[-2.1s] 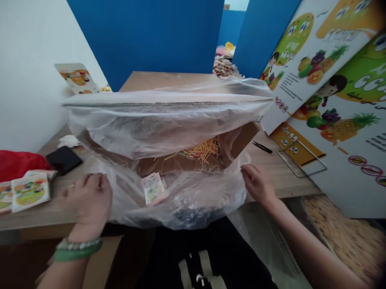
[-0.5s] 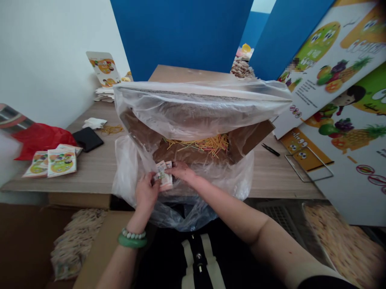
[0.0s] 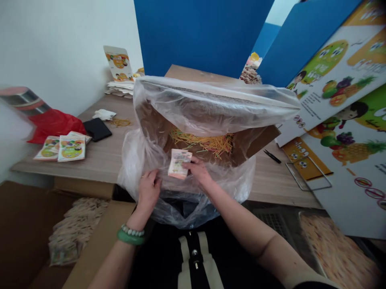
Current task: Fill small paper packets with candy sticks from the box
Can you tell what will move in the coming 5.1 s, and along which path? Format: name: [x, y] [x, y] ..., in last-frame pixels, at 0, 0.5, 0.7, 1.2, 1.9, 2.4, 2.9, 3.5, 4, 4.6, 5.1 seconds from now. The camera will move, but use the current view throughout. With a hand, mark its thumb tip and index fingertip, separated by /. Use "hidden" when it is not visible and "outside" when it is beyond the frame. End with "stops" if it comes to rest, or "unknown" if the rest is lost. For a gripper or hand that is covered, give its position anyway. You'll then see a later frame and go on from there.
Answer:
translucent plastic box liner: [193, 144] [192, 143] [186, 142] stops
stack of empty printed packets: [179, 164] [215, 157] [201, 171] [199, 174] [204, 184] [203, 178] stops
small printed packet: hidden hidden hidden hidden [203, 168] [181, 169] [181, 171] [197, 185] [210, 183] [205, 177] [200, 181]
bunch of candy sticks: hidden hidden hidden hidden hidden hidden hidden [219, 167] [227, 170] [228, 165] [214, 160]
left hand: [159, 177]/[160, 170] [175, 170]/[176, 164] [173, 164]/[171, 152] [186, 175]/[187, 165] [199, 175]/[196, 169] [184, 170]/[182, 167] [188, 174]/[183, 166] [201, 184]/[195, 178] [215, 182]/[207, 175] [210, 179]/[203, 176] [203, 183]/[197, 181]
right hand: [181, 165]/[180, 160] [215, 159]/[212, 153] [207, 168]/[204, 164] [208, 173]/[203, 166] [209, 171]/[212, 172] [208, 137]/[206, 128] [206, 138]/[206, 129] [215, 170]/[214, 170] [219, 172]/[217, 169] [220, 163]/[219, 161] [208, 154]/[209, 156]

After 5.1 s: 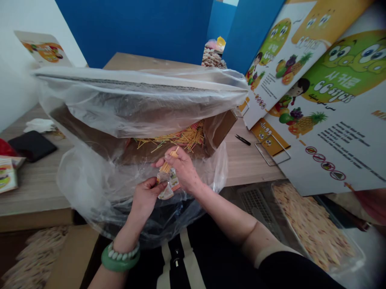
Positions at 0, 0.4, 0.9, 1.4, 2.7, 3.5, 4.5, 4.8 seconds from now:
small printed packet: [165, 185] [165, 186] [173, 159] [171, 159] hidden [119, 175] stops
small printed packet: hidden hidden hidden hidden hidden [168, 170] [156, 186] [155, 187]
bunch of candy sticks: [169, 161] [164, 169] [170, 151] [168, 148] hidden [119, 177] stops
left hand: [170, 184]/[166, 183] [169, 181]/[167, 182] [180, 157]/[177, 155] [176, 155]/[173, 154] unknown
right hand: [165, 155]/[169, 156] [159, 170]/[162, 169] [166, 141]/[161, 145] unknown

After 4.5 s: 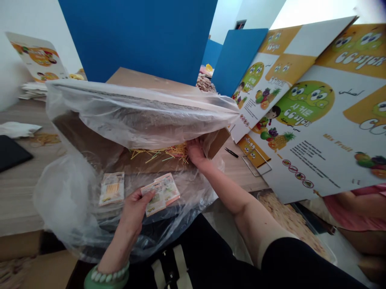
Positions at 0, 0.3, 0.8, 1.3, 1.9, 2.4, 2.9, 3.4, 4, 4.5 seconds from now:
small printed packet: [153, 199] [152, 200] [151, 200] [150, 199] [148, 201] [148, 201] [149, 200] [147, 202] [152, 202] [161, 198]
right hand: [189, 145]/[186, 139] [183, 151]/[180, 144] [182, 148]/[179, 143] [185, 145]/[181, 141] [183, 148]/[179, 143] [178, 157]/[172, 153] [174, 155]/[170, 154] [176, 150]/[172, 149] [175, 157]/[174, 159] [163, 156]/[161, 155]

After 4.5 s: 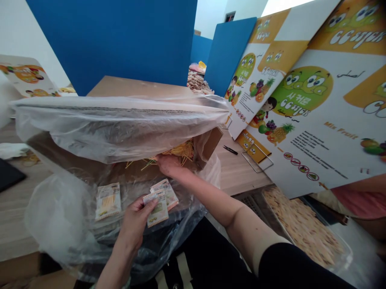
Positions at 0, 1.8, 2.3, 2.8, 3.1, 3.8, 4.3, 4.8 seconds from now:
small printed packet: [156, 208] hidden hidden hidden [155, 192] [149, 197] [153, 201] [148, 213]
bunch of candy sticks: hidden hidden hidden hidden [172, 162] [173, 164] [153, 172] [144, 188]

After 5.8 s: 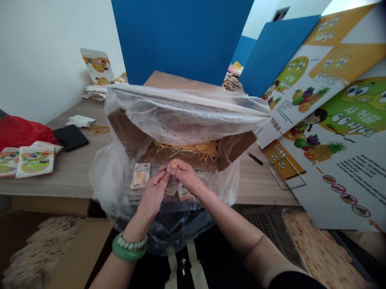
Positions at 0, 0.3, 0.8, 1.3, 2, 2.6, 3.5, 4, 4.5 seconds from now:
small printed packet: [171, 185] [169, 181] [164, 186] [165, 189] [169, 187] [147, 178] [142, 180] stops
bunch of candy sticks: [173, 167] [169, 182] [165, 188] [165, 190] [166, 191] [156, 187] [142, 181] stops
left hand: [173, 173]/[175, 174] [168, 169]/[169, 169] [169, 180]/[169, 173] [168, 183]/[166, 182] [171, 179]/[170, 178] [147, 168]/[146, 160] [182, 180]/[176, 177] [181, 181]/[179, 179] [177, 181]/[173, 179]
right hand: [167, 169]/[169, 172] [172, 166]/[166, 166] [170, 182]/[174, 186] [164, 189]/[169, 192] [166, 188]/[168, 190] [186, 184]/[191, 174] [207, 154]/[201, 150] [203, 144]/[199, 139] [202, 142]/[196, 141]

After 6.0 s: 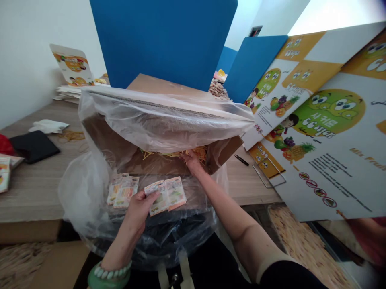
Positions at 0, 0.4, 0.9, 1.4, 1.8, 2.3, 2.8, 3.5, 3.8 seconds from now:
small printed packet: [157, 197] [163, 193] [163, 195] [153, 189] [162, 204] [154, 191] [149, 198] [132, 192] [124, 188]
bunch of candy sticks: hidden [186, 158] [182, 165] [164, 175] [160, 184] [155, 189] [148, 202] hidden hidden
left hand: [163, 192]/[160, 189] [170, 187]/[164, 182] [168, 188]/[164, 186] [166, 195]/[163, 192] [165, 197]/[163, 196] [154, 181]/[155, 180] [152, 189]/[151, 189] [132, 181]/[134, 183] [122, 179]/[120, 178]
right hand: [181, 155]/[179, 152] [184, 160]/[183, 159] [179, 160]/[177, 161] [160, 165]/[160, 168] [155, 176]/[158, 180] [162, 177]/[153, 172] [153, 194]/[154, 200] [178, 185]/[178, 184] [177, 191]/[179, 179]

